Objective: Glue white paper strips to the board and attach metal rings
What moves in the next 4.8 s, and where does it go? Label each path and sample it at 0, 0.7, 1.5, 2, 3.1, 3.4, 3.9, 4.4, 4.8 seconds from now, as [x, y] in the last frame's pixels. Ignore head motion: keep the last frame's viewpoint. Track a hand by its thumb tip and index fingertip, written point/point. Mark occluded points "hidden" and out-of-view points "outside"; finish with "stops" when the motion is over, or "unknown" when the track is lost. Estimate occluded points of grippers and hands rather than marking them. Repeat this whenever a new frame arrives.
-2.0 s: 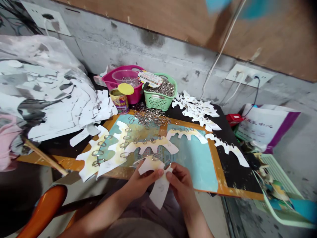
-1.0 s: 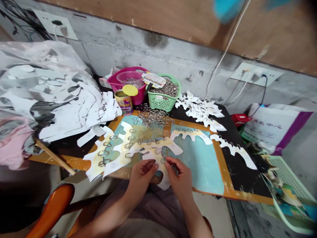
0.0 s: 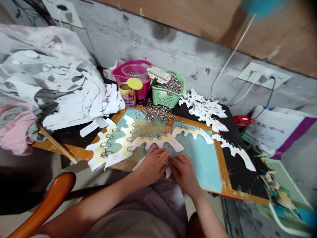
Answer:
white notched paper strip with metal rings: [162, 168] [166, 170] [168, 170] [169, 169] [170, 172] [171, 174] [169, 172] stops
left hand: [165, 163]/[171, 159] [165, 167]/[168, 171] [168, 169]/[171, 169] [166, 166]/[172, 162] [169, 168]/[176, 165] [168, 171]/[172, 172] [170, 168]/[180, 160] [165, 168]/[178, 162] [168, 169]/[173, 170]
right hand: [171, 164]/[168, 166] [175, 166]/[168, 166] [181, 174]/[173, 167] [176, 174]/[173, 160] [175, 178]/[171, 167] [175, 179]/[170, 169] [175, 178]/[169, 169] [175, 179]/[168, 167] [176, 178]/[170, 167]

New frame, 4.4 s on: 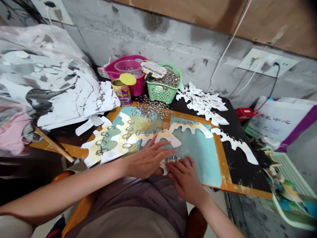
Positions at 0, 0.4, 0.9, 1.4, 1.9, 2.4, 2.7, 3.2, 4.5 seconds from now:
white notched paper strip with metal rings: [164, 169] [165, 168] [165, 167] [166, 168] [166, 169] [162, 162] [160, 164] [156, 160] [156, 153]
left hand: [160, 165]/[173, 157] [164, 165]/[169, 166] [161, 168]/[169, 162] [164, 164]/[161, 168] [156, 173]/[162, 169] [141, 181]/[146, 165] [161, 158]/[162, 166] [153, 150]/[160, 160] [148, 143]/[150, 148]
right hand: [171, 174]/[164, 163] [173, 174]/[166, 163] [173, 169]/[167, 163] [170, 166]/[169, 168] [176, 166]/[171, 167] [169, 162]/[173, 164] [163, 161]/[170, 155] [167, 158]/[174, 143] [162, 151]/[166, 158]

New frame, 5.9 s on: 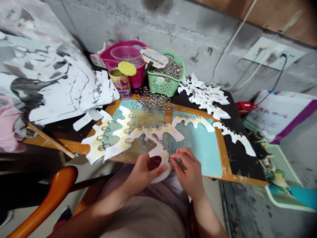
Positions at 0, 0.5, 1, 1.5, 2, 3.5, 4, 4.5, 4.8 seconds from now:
white notched paper strip with metal rings: [160, 152] [161, 154] [161, 154] [162, 158] [159, 155] [158, 166] [158, 164] [160, 162] [162, 161]
left hand: [169, 168]/[165, 160] [168, 164]/[152, 171] [167, 165]/[152, 171] [170, 178]/[158, 169] [167, 162]/[151, 170] unknown
right hand: [175, 159]/[172, 161] [173, 161]/[173, 156] [173, 160]/[170, 162] [169, 160]/[177, 149] [177, 157]/[173, 151] [170, 170]/[169, 175] [182, 168]/[170, 172] [170, 167]/[171, 171] [178, 159]/[178, 147]

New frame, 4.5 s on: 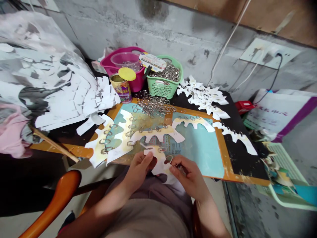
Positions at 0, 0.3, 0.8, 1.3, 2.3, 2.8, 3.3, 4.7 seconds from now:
white notched paper strip with metal rings: [161, 163] [162, 163] [159, 157] [158, 157] [167, 159] [166, 161] [168, 160] [171, 162]
left hand: [154, 153]/[153, 161] [158, 153]/[154, 158] [159, 153]/[153, 151] [159, 153]/[154, 151] [161, 159]/[167, 147] [163, 157]/[166, 160] [164, 156]/[165, 160] [164, 155]/[167, 157]
right hand: [171, 168]/[172, 172] [178, 160]/[178, 148] [165, 153]/[163, 153] [166, 154]/[163, 153] [167, 154]/[165, 157] [170, 161]/[167, 160] [172, 161]/[169, 162] [174, 172]/[172, 151]

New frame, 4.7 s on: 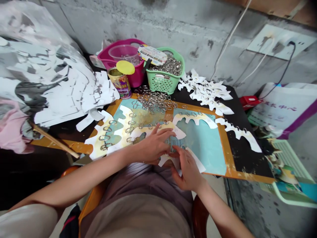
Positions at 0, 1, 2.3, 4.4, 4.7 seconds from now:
white notched paper strip with metal rings: [171, 159] [168, 158] [166, 160] [164, 162] [163, 163]
left hand: [164, 151]/[168, 153] [159, 153]/[164, 158] [159, 158]/[162, 160] [165, 158]/[162, 165] [164, 162]/[160, 172]
right hand: [174, 169]/[173, 147] [173, 164]/[165, 155] [171, 160]/[168, 162] [168, 161]/[171, 171] [173, 163]/[169, 171]

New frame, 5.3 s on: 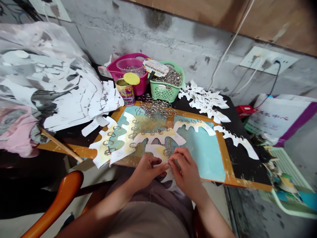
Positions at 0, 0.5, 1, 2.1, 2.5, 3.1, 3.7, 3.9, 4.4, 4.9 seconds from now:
white notched paper strip with metal rings: [165, 165] [165, 164] [165, 160] [159, 163] [159, 171] [162, 162] stops
left hand: [172, 165]/[164, 173] [169, 170]/[159, 173] [168, 180]/[164, 165] [156, 168]/[160, 169] [156, 168]/[158, 173] [158, 156]/[157, 156] [158, 154]/[154, 152] [158, 156]/[155, 154] [160, 158]/[159, 156] [159, 158]/[157, 156]
right hand: [173, 162]/[170, 164] [169, 161]/[171, 158] [172, 157]/[178, 151] unknown

